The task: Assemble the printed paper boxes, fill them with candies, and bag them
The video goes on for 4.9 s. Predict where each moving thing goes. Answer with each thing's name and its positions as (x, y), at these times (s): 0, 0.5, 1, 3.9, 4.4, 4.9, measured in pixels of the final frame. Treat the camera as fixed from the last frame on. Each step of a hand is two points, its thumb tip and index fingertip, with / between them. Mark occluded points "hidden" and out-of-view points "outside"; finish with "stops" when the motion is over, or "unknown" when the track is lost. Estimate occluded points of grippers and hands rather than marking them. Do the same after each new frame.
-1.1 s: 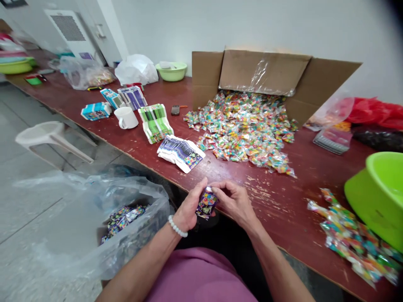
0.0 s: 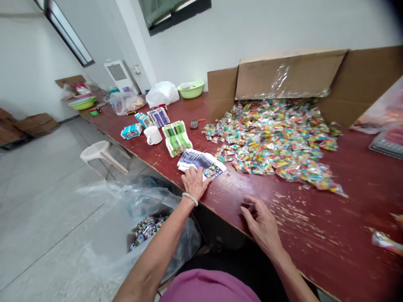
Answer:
purple printed paper box: (212, 171) (214, 171) (233, 190) hidden hidden (228, 223)
left hand: (213, 176)/(203, 170) (211, 178)/(205, 171) (223, 191)/(220, 192) unknown
right hand: (245, 207)/(244, 199) (244, 207)/(244, 200) (246, 192)/(257, 180) unknown

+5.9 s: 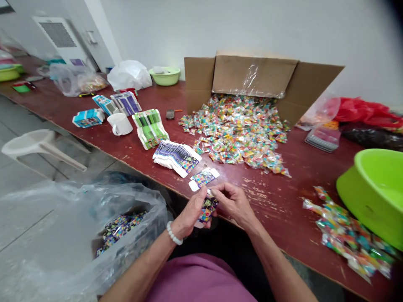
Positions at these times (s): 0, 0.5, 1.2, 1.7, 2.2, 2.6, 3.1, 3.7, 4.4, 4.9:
purple printed paper box: (207, 209) (207, 211) (200, 196) (217, 218) (209, 215) (210, 218) (206, 215) (183, 207) hidden hidden
purple printed paper box: (203, 178) (203, 178) (203, 178) (203, 178) (203, 178) (203, 178) (203, 178) (203, 178) (208, 177) (206, 197)
orange wrapped candy: hidden hidden (232, 178) (221, 202) hidden hidden hidden hidden hidden hidden
left hand: (205, 186)/(220, 200) (209, 197)/(212, 198) (201, 195)/(197, 187) (221, 223)/(220, 206) (209, 198)/(220, 202) (210, 193)/(219, 205) (206, 190)/(217, 199) (179, 187)/(188, 186) (206, 185)/(197, 175) (209, 204)/(205, 197)
right hand: (213, 190)/(212, 196) (222, 169)/(219, 169) (240, 176)/(241, 180) (225, 195)/(224, 198) (221, 200)/(218, 197) (220, 203)/(217, 203) (209, 203)/(212, 204) (203, 210)/(206, 192) (211, 179)/(215, 171) (215, 179)/(213, 179)

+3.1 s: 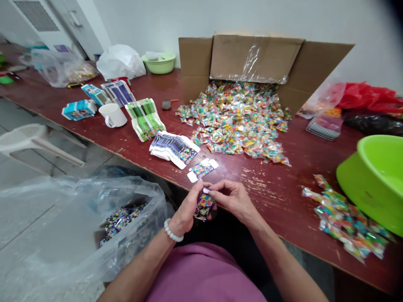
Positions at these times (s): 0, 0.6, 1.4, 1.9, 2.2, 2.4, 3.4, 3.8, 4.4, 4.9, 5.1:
purple printed paper box: (204, 206) (181, 199) hidden hidden hidden hidden hidden hidden hidden hidden hidden
purple printed paper box: (203, 169) (203, 169) (206, 168) (204, 188) (203, 201) (201, 201) (207, 197) (200, 210) (196, 206) (196, 204) (195, 200)
left hand: (204, 181)/(215, 189) (177, 178)/(186, 178) (204, 176)/(195, 167) (208, 195)/(204, 188) (210, 214)/(213, 210) (210, 214)/(213, 208) (205, 195)/(203, 180) (203, 193)/(203, 190) (194, 179)/(211, 184) (196, 178)/(210, 182) (197, 176)/(210, 182)
right hand: (208, 193)/(210, 194) (201, 201)/(204, 183) (209, 170)/(213, 162) (213, 169)/(212, 170) (209, 182)/(207, 171) (213, 186)/(216, 169) (213, 184)/(211, 182) (207, 192)/(207, 188) (201, 194)/(201, 192) (201, 187)/(202, 192) (201, 183)/(203, 187)

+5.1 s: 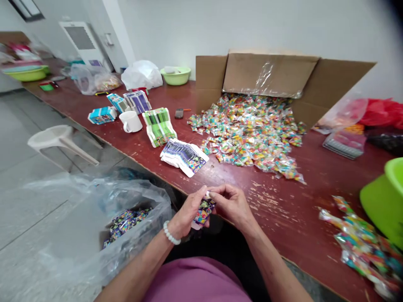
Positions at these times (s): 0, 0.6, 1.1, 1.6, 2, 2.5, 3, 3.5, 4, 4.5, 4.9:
purple printed paper box: (203, 211) (206, 213) (213, 232) (185, 256) (199, 210) (204, 208) (203, 213) (201, 213) (201, 213) (202, 218) (203, 217)
multicolored wrapped candy: hidden hidden hidden (236, 181) (233, 182) (213, 200) hidden hidden hidden hidden hidden
left hand: (207, 187)/(219, 193) (206, 184)/(219, 201) (216, 214)/(218, 211) (184, 262)/(187, 254) (205, 212)/(207, 204) (205, 219)/(210, 210) (200, 190)/(216, 206) (202, 192)/(212, 198) (203, 192)/(211, 195) (206, 193)/(214, 201) (204, 190)/(217, 192)
right hand: (210, 193)/(212, 197) (211, 196)/(209, 200) (232, 166)/(234, 156) (237, 182)/(238, 177) (235, 183)/(238, 185) (217, 196)/(215, 195) (213, 194)/(214, 196) (214, 195)/(213, 192) (211, 195)/(209, 189) (210, 204)/(208, 203) (208, 201)/(209, 204)

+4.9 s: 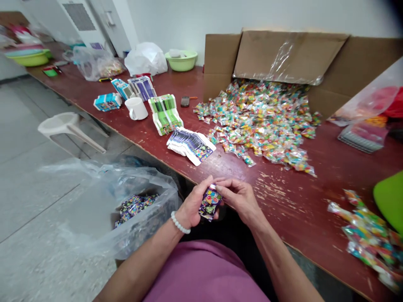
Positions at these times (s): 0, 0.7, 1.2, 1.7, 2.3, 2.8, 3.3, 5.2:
purple printed paper box: (210, 203) (190, 190) hidden hidden hidden hidden hidden hidden
purple printed paper box: hidden (202, 153) (202, 153) (204, 151) (224, 181) (222, 189) (227, 186) (213, 200)
left hand: (212, 178)/(224, 180) (186, 173)/(194, 174) (196, 157)/(192, 149) (201, 156)/(197, 151) (220, 182)/(215, 181) (234, 204)/(230, 202) (229, 190)/(219, 171) (218, 177)/(223, 177)
right hand: (217, 187)/(217, 191) (197, 208)/(204, 173) (225, 184)/(226, 177) (226, 183)/(226, 177) (233, 173)/(232, 169) (225, 186)/(220, 174) (233, 179)/(237, 166) unknown

